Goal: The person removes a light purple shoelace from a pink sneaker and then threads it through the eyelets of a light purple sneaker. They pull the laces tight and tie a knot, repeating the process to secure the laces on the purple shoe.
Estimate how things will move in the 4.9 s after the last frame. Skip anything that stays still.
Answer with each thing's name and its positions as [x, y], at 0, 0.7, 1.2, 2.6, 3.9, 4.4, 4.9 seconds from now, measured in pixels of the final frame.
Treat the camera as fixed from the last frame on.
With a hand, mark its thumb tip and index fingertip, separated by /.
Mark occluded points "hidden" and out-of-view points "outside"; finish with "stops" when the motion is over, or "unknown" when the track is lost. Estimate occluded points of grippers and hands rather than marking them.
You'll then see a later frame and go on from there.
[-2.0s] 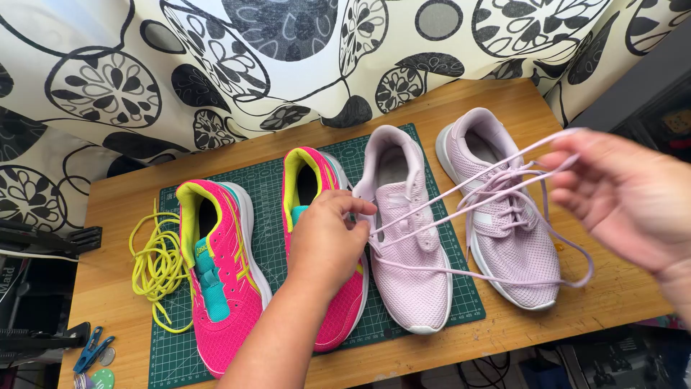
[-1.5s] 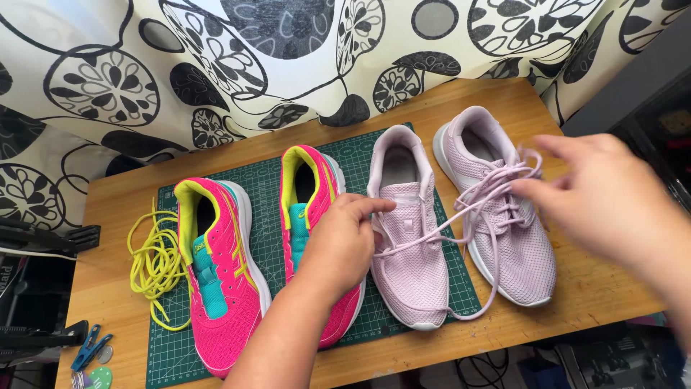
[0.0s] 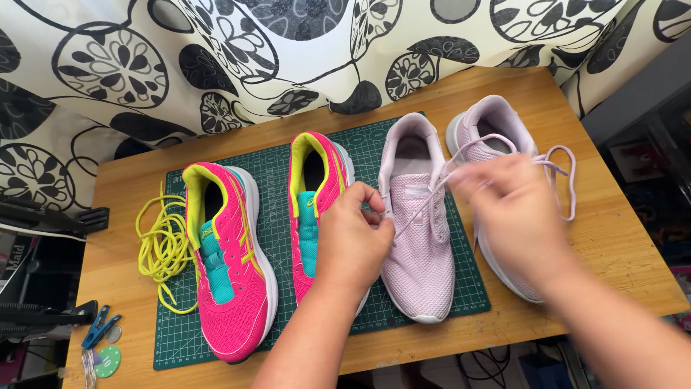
light purple sneaker: [416, 221] [419, 219] [416, 220] [419, 224] [394, 226] stops
light purple shoelace: [453, 173] [419, 230] [409, 235] [462, 206] [283, 177] [75, 264] [46, 256]
left hand: [389, 220]/[378, 212] [402, 252]/[396, 238] [386, 242]/[386, 253] [404, 243]/[393, 245] [309, 212]/[326, 205] [7, 219]/[33, 221] [133, 262]/[155, 239]
right hand: [454, 175]/[450, 172] [427, 235]/[424, 204] [417, 249]/[418, 235] [473, 188]/[471, 200] [309, 130]/[293, 106] [222, 308]/[239, 297] [71, 205]/[69, 202]

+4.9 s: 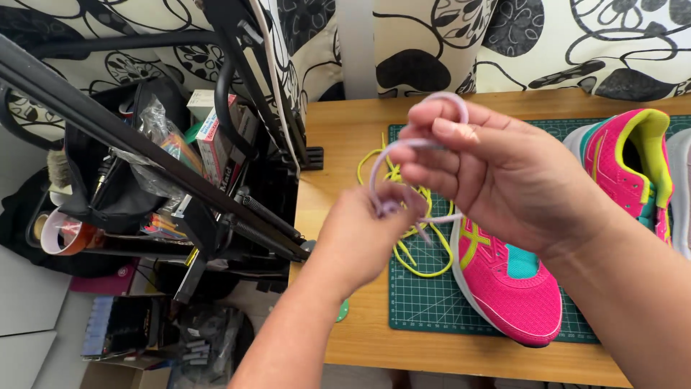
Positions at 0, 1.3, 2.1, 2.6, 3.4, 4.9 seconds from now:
light purple shoelace: [394, 178] [457, 205] stops
left hand: [424, 207]/[416, 188] outside outside [659, 77]/[625, 86] outside outside
right hand: [455, 124]/[426, 122] outside outside outside outside outside

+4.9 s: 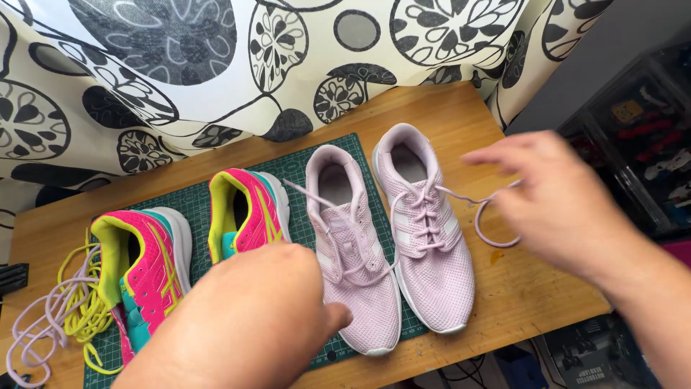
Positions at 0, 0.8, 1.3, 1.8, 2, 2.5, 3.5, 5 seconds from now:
light purple sneaker: [425, 229] [437, 232] [433, 226] [436, 229] [438, 225] [442, 226] [463, 231] [440, 234]
light purple shoelace: [428, 211] [433, 215] [433, 215] [428, 207] [434, 204] [442, 209] [436, 208] [420, 206]
left hand: [339, 309]/[303, 290] [413, 192]/[404, 179] [393, 194]/[402, 192] [407, 201]/[412, 184] [406, 192]/[409, 178] [437, 187]/[433, 183] [330, 171]/[325, 175] [367, 191]/[365, 181]
right hand: [495, 192]/[482, 153] [443, 172]/[452, 187] [450, 181]/[464, 187] [430, 204]/[433, 192] [432, 194]/[430, 186] [442, 175]/[452, 186] [472, 174]/[472, 185] [473, 190]/[464, 184]

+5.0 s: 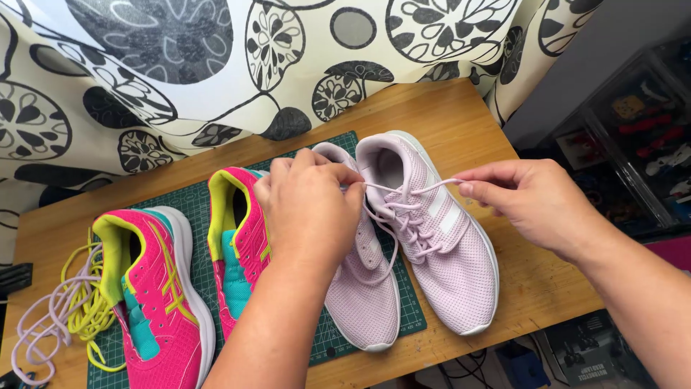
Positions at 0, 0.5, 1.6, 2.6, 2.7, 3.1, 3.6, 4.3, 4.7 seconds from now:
light purple shoelace: [410, 205] [414, 204] [434, 204] [444, 207] [450, 207] [442, 221] [477, 223] [439, 227] [439, 227]
left hand: [359, 191]/[356, 181] [371, 165]/[370, 170] [409, 203]/[403, 194] [433, 194]/[396, 190] [431, 199]/[394, 188] [422, 198]/[396, 189] [414, 195]/[384, 192] [419, 199]/[404, 201] [409, 194]/[410, 172]
right hand: [464, 188]/[456, 183] [468, 184]/[456, 195] [460, 176]/[449, 181] [460, 197]/[454, 183] [496, 164]/[486, 158] [447, 193]/[430, 165] [573, 144]/[558, 136] [447, 200]/[473, 194] [467, 200]/[465, 203]

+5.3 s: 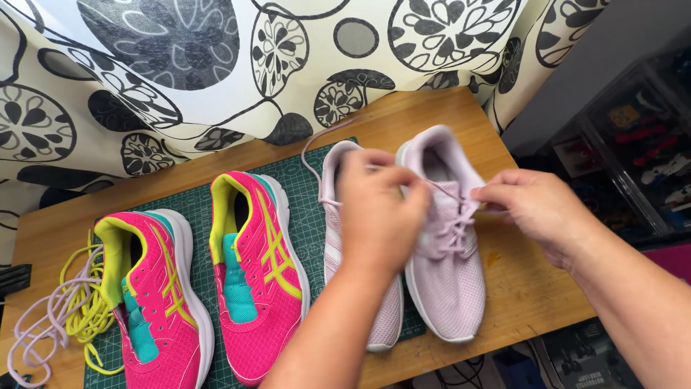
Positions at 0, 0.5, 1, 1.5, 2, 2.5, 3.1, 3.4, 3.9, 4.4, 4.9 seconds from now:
light purple sneaker: [445, 236] [460, 190] [469, 238] [444, 233] [447, 250] [447, 239] [450, 245] [450, 245] [449, 244] stops
light purple shoelace: [447, 216] [358, 187] [472, 222] [449, 222] [446, 236] [445, 224] [448, 232] [448, 234] [443, 223] [443, 246] [441, 237]
left hand: [422, 184]/[415, 187] [464, 195]/[462, 187] [447, 187]/[434, 187] [397, 183]/[404, 163] [418, 199]/[409, 186] [423, 206]/[431, 194] [434, 204]/[430, 204] [427, 207]/[428, 192] [422, 157]/[413, 160] [434, 206]/[403, 216] [409, 214]/[403, 218]
right hand: [475, 190]/[474, 200] [479, 183]/[478, 194] [499, 186]/[499, 197] [473, 194]/[481, 210] [466, 197]/[473, 211] [469, 200]/[461, 204] [472, 201]/[460, 214] [462, 206]/[456, 215] [458, 197]/[470, 189] [437, 220]/[429, 200] [444, 227]/[443, 222]

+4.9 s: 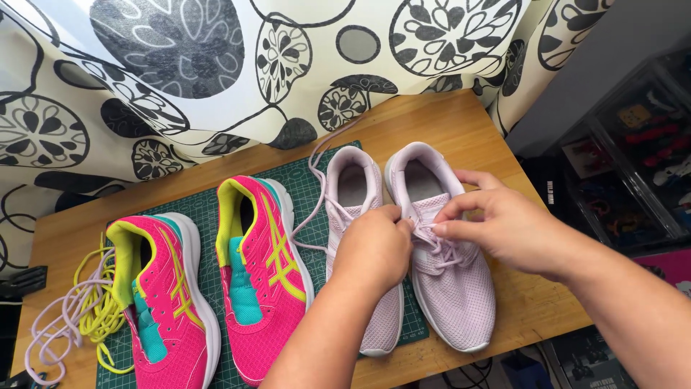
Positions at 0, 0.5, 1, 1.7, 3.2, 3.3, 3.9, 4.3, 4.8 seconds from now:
light purple sneaker: [445, 249] [446, 242] [424, 235] [435, 228] [449, 242] [451, 240] [450, 241] [452, 240] [439, 234]
light purple shoelace: [441, 243] [441, 234] [446, 218] [456, 234] [455, 239] [456, 237] [459, 238] [457, 242] [432, 234]
left hand: [409, 220]/[403, 224] [414, 216]/[402, 223] [397, 204]/[400, 220] [394, 209]/[391, 219] [446, 244]/[451, 226] [447, 240]/[450, 228] [446, 232]/[445, 227] [453, 232]/[439, 208] [391, 227]/[388, 225]
right hand: [444, 233]/[442, 228] [443, 222]/[434, 193] [521, 167]/[523, 147] [591, 194]/[591, 166] [473, 217]/[471, 223] [472, 217]/[470, 223] [463, 221]/[468, 231] [466, 220]/[471, 229] [469, 220]/[478, 226]

